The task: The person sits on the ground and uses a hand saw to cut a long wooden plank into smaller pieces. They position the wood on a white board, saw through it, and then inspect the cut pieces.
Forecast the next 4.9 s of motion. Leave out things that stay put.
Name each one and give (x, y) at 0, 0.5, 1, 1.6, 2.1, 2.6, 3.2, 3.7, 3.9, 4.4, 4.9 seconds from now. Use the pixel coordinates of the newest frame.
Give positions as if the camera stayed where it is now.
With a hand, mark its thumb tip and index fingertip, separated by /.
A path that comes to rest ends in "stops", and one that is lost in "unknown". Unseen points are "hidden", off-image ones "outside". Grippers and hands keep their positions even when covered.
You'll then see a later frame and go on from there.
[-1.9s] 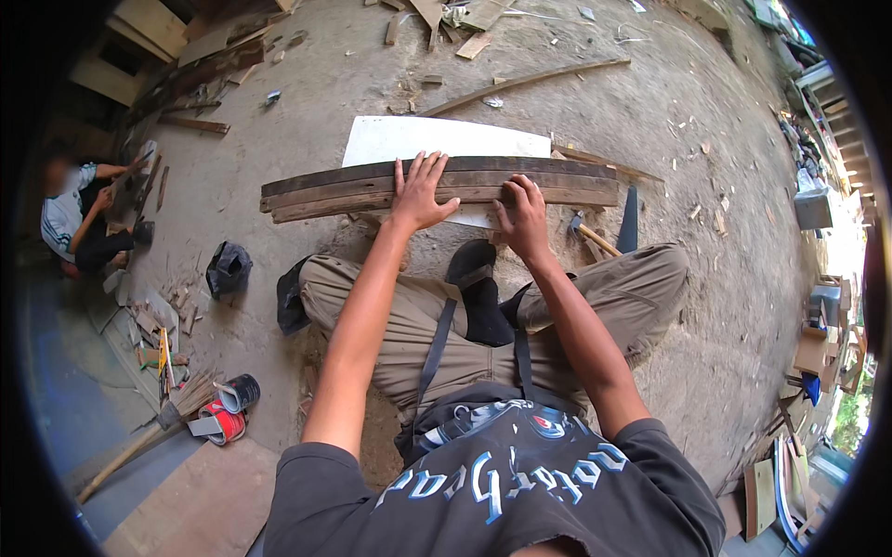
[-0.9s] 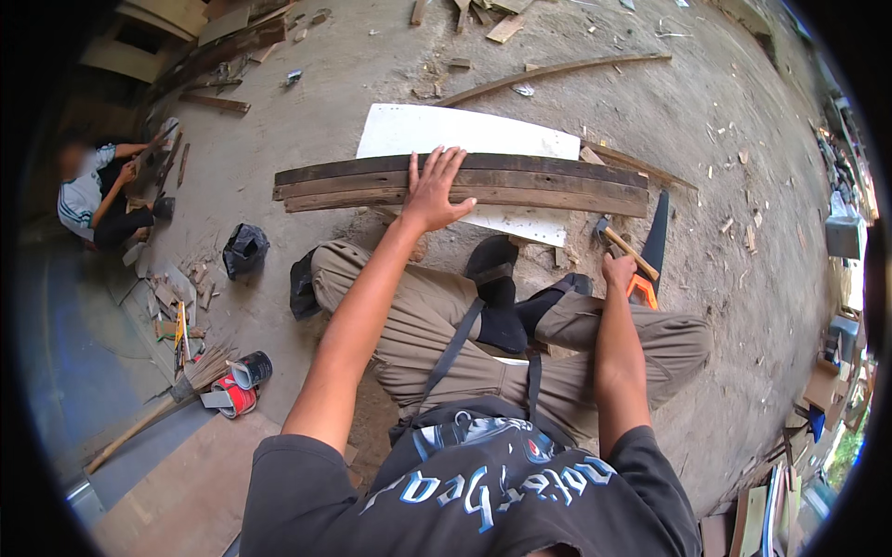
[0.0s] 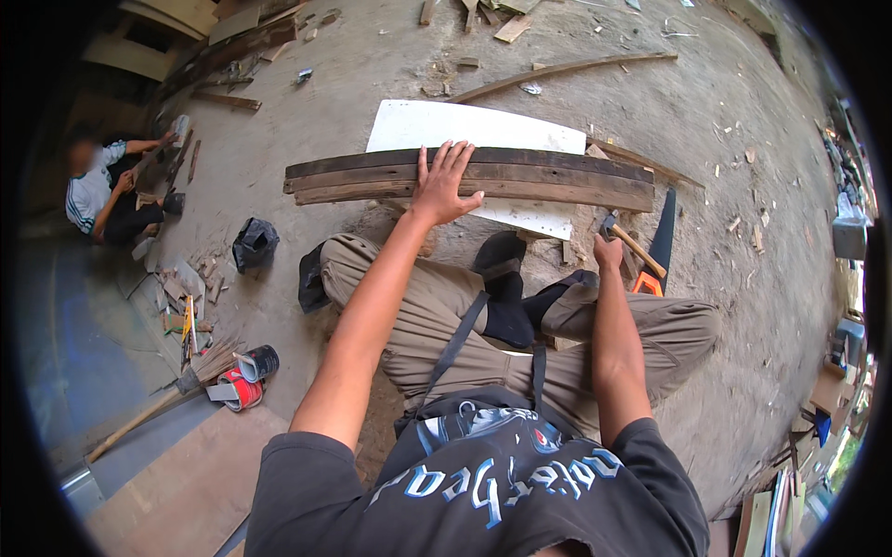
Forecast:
hand saw with orange handle: (659, 251) (659, 251) (659, 251) (666, 247) (679, 266) (478, 182) (459, 214) (446, 245) (426, 246) (371, 241) (397, 248)
pair of dark wooden planks: (474, 163) (476, 158) (494, 162) (487, 165) (483, 163) (474, 162) (475, 161) (468, 159) (471, 161) (460, 161) (462, 160)
right hand: (594, 233)/(610, 239) (608, 220)/(611, 223) (635, 263)/(642, 275) (630, 286)/(637, 289) (662, 271)/(652, 283) (546, 266)/(532, 280) (475, 297)/(488, 286) (480, 289)/(486, 283) (477, 288)/(484, 281) (476, 286)/(480, 283) (474, 298)/(478, 294)

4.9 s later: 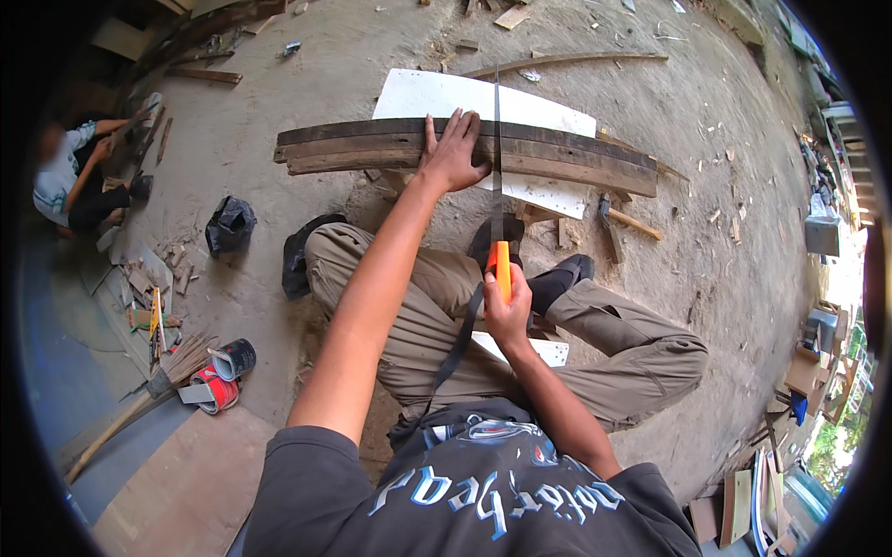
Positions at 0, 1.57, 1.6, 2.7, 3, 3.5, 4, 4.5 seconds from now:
hand saw with orange handle: (499, 198) (509, 197) (506, 192) (496, 220) (502, 200) (503, 179) (498, 202) (509, 192)
right hand: (488, 277)/(490, 274) (498, 277)/(500, 276) (496, 270)/(498, 269) (483, 305)/(485, 304) (489, 284)/(492, 281) (487, 257)/(490, 253) (483, 279)/(487, 280) (496, 271)/(498, 270)

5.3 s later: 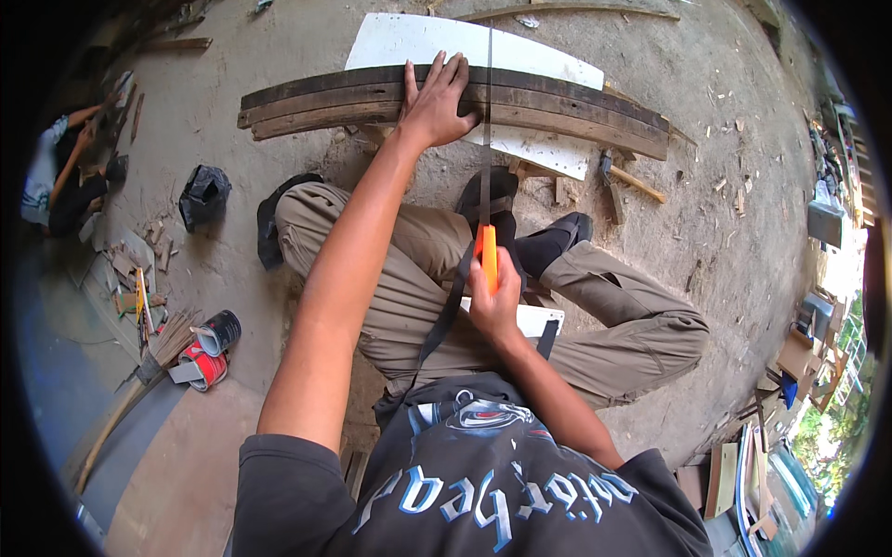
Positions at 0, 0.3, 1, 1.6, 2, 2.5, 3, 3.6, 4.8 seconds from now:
hand saw with orange handle: (486, 170) (497, 190) (691, 235) (646, 233) stops
long brown wooden strip: (463, 113) (464, 112) (476, 110) (464, 104) (465, 107) (456, 108) (457, 125) (532, 114) (622, 109)
pair of dark wooden planks: (463, 84) (464, 84) (460, 78) (460, 78) (460, 78) (460, 78) (460, 78) (460, 78) (376, 63)
left hand: (471, 115)/(462, 58) (473, 114)/(465, 59) (431, 129)/(415, 109) (360, 99)/(368, 114) (368, 98)/(348, 113) (369, 103)/(360, 110) (346, 121)/(351, 120) (446, 122)/(446, 127) (381, 90)/(347, 57)
right hand: (474, 262)/(477, 262) (495, 287)/(495, 285) (663, 206)/(658, 214) (613, 191)/(642, 194) (519, 135)/(542, 75) (519, 129)/(527, 77) (522, 146)/(522, 118) (597, 162)/(612, 139) (652, 172)/(673, 158)

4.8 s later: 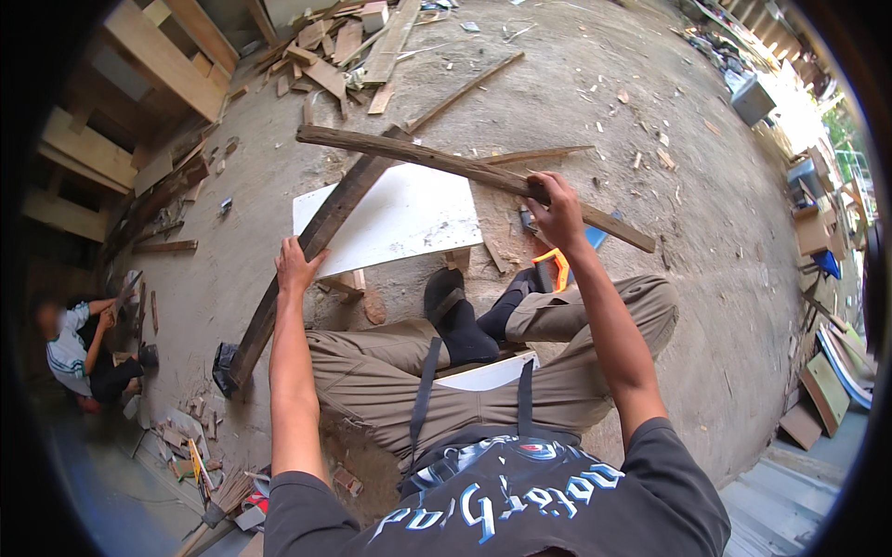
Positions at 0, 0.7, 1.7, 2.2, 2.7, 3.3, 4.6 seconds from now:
hand saw with orange handle: (574, 253) (574, 253) (574, 253) (578, 250) (582, 247) (689, 221) (564, 240)
long brown wooden strip: (481, 173) (449, 193) (428, 211) (475, 209) (473, 212) (473, 213) (452, 212)
pair of dark wooden planks: (318, 234) (288, 287) (313, 307) (313, 307) hidden hidden hidden
left hand: (327, 253)/(295, 237) (304, 287)/(278, 295) (417, 227)/(409, 205) (462, 220)/(457, 202) (466, 223)/(457, 204) (471, 222)/(459, 202) (462, 237)/(448, 200)
right hand: (526, 201)/(532, 178) (484, 213)/(486, 196) (470, 214)/(469, 192) (531, 268)/(545, 264) (541, 263)/(562, 253) (718, 259)/(702, 264) (637, 220)/(629, 236)

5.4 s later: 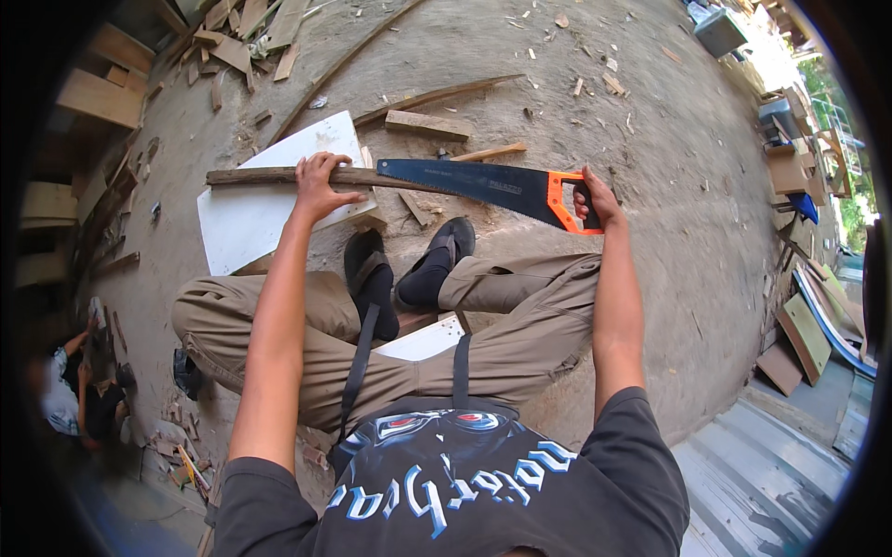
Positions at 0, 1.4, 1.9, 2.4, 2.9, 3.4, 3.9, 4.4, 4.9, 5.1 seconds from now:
hand saw with orange handle: (496, 189) (473, 191) (490, 187) (502, 190) (500, 191) (525, 145) (521, 131) (447, 146) (316, 186) (316, 177)
long brown wooden strip: (369, 177) (345, 174) (358, 175) (369, 176) (370, 175) (369, 175) (347, 176) (237, 131) (221, 162) (229, 159)
left hand: (363, 201)/(347, 163) (362, 193)/(347, 163) (364, 191)/(349, 161) (364, 190)/(350, 161) (355, 182)/(349, 167) (353, 182)/(347, 166) (356, 183)/(336, 171) (203, 87)/(221, 92) (151, 158)/(173, 137) (169, 158)/(189, 134)
right hand: (585, 165)/(572, 178) (561, 168)/(557, 181) (577, 168)/(568, 176) (580, 168)/(575, 181) (578, 170)/(577, 182) (608, 166)/(591, 166) (602, 159)/(586, 167) (554, 173)/(530, 195) (471, 188)/(441, 196) (464, 186)/(435, 198)

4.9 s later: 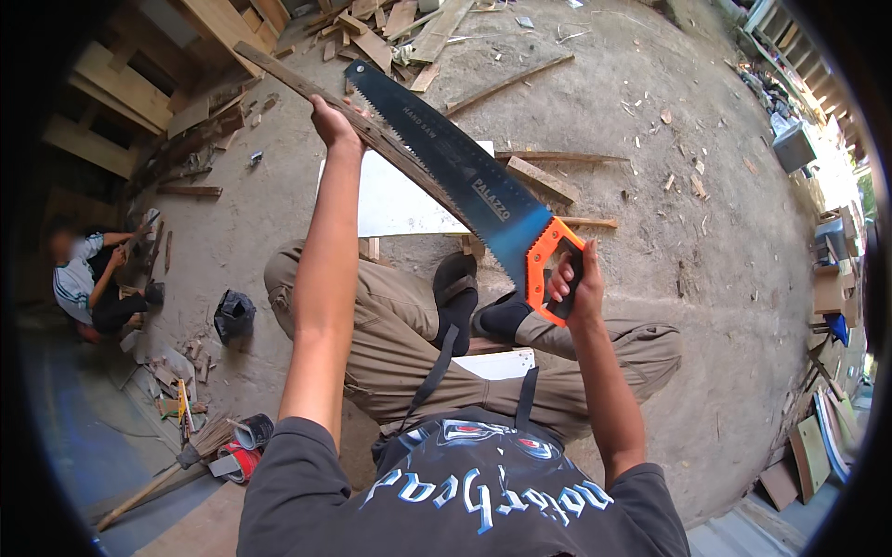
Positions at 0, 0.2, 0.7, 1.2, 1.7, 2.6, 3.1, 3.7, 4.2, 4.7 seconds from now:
hand saw with orange handle: (477, 192) (480, 184) (471, 202) (542, 188) (635, 255) (534, 225) (529, 232) (533, 249) stops
long brown wooden strip: (374, 136) (382, 137) (351, 94) (392, 125) (468, 152) (509, 206) stops
left hand: (311, 98)/(335, 92) (326, 107)/(353, 97) (339, 101)/(359, 84) (363, 80)/(376, 88) (486, 160)/(476, 148) (508, 189)/(498, 192) (503, 181)/(496, 194) (502, 182)/(494, 194) (516, 207)/(505, 195) (516, 207)/(503, 194)
right hand: (596, 241)/(568, 241) (591, 238)/(563, 240) (585, 236)/(564, 249) (621, 248)/(593, 238) (654, 311)/(630, 324) (538, 271)/(544, 276) (533, 286)/(540, 291) (530, 310)/(540, 316) stops

